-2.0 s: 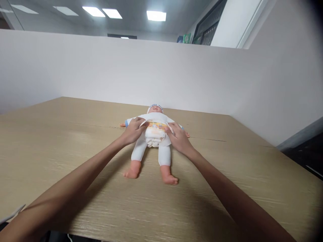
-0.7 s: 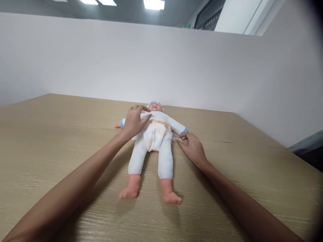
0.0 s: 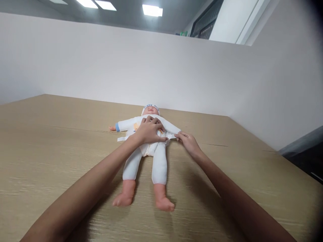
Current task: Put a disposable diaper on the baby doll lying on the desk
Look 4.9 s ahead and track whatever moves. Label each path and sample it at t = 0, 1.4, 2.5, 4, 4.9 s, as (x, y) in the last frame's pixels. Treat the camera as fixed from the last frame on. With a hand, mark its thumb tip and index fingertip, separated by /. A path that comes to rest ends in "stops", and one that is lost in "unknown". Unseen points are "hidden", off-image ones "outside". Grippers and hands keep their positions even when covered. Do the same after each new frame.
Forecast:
left hand: (167, 139)/(164, 131) (132, 127)/(132, 126) (135, 120)/(130, 128) (125, 121)/(123, 126) (128, 121)/(126, 127)
right hand: (174, 133)/(178, 140) (164, 141)/(160, 127) (140, 116)/(143, 122) (139, 119)/(142, 124) (143, 117)/(141, 123)

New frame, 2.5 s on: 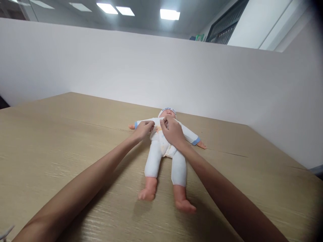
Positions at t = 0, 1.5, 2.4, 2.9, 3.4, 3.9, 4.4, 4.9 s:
left hand: (155, 123)/(150, 130) (145, 123)/(143, 128) (148, 123)/(146, 129) (158, 124)/(155, 129) (161, 126)/(160, 128) (163, 126)/(159, 128) (164, 159)/(162, 159) (164, 154)/(156, 153)
right hand: (161, 119)/(162, 125) (159, 122)/(161, 127) (162, 121)/(159, 126) (164, 119)/(164, 126) (164, 118)/(165, 123) (166, 117)/(166, 122) (170, 170)/(170, 172) (167, 158)/(170, 160)

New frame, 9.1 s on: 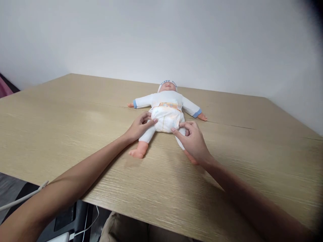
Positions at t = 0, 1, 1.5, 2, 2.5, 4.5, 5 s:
baby doll in white outfit: (167, 109) (167, 112) (191, 169) outside outside outside outside
white disposable diaper: (167, 118) (166, 119) (210, 212) hidden outside outside outside
left hand: (158, 119)/(155, 119) (152, 101)/(146, 103) (143, 158)/(136, 150) unknown
right hand: (172, 126)/(176, 128) (182, 107)/(184, 110) (215, 137)/(205, 125) outside outside outside unknown

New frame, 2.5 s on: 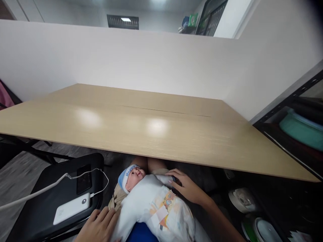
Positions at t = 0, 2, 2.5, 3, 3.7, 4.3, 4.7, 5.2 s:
baby doll in white outfit: (154, 208) (157, 215) (153, 206) (147, 203) (152, 212) (157, 215) (163, 194) (160, 153)
white disposable diaper: (171, 215) (191, 239) (178, 207) (169, 184) (162, 164) stops
left hand: (114, 234)/(122, 215) (185, 233)/(184, 209) (191, 217)/(189, 196) (185, 234)/(187, 213) (134, 207)/(133, 195) (118, 223)/(123, 197) (127, 177)/(132, 155) (141, 138)/(144, 128)
right hand: (169, 181)/(164, 177) (192, 240)/outside unknown

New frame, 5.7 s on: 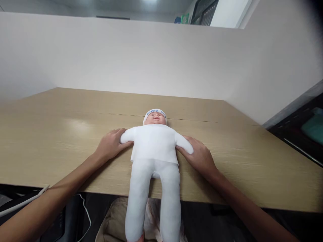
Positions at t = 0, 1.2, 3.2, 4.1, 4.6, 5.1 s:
baby doll in white outfit: (155, 155) (153, 110) stops
white disposable diaper: (153, 215) hidden outside outside (157, 238) (154, 233)
left hand: (132, 140)/(127, 136) (140, 108)/(135, 106) outside/(158, 240) outside outside/(135, 200) (149, 233)/(136, 200)
right hand: (178, 145)/(179, 139) (166, 109)/(168, 106) outside/(177, 235) outside outside/(181, 207) (142, 201)/(149, 170)

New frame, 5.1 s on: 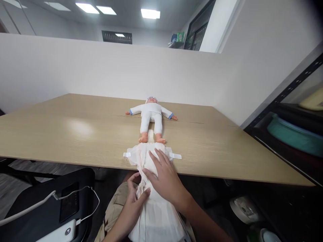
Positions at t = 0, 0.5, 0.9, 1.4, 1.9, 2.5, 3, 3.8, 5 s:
baby doll in white outfit: (152, 113) (152, 113) (152, 113) (152, 110) (151, 108) (151, 109) (148, 108) stops
white disposable diaper: (153, 188) (149, 179) (150, 180) (147, 169) (148, 165) (145, 161) (146, 153) (146, 144) (146, 129)
left hand: (150, 184)/(140, 173) (132, 155)/(134, 151) (140, 135)/(158, 131) (153, 136)/(160, 135) (158, 131)/(164, 131) (159, 104)/(159, 107) (159, 105)/(160, 102) stops
right hand: (145, 168)/(150, 152) (143, 160)/(147, 146) (143, 160)/(146, 146) (144, 160)/(145, 146) (144, 161)/(146, 146) (145, 158)/(142, 144) (144, 143)/(142, 134) (140, 140)/(142, 131) (143, 123)/(144, 119)

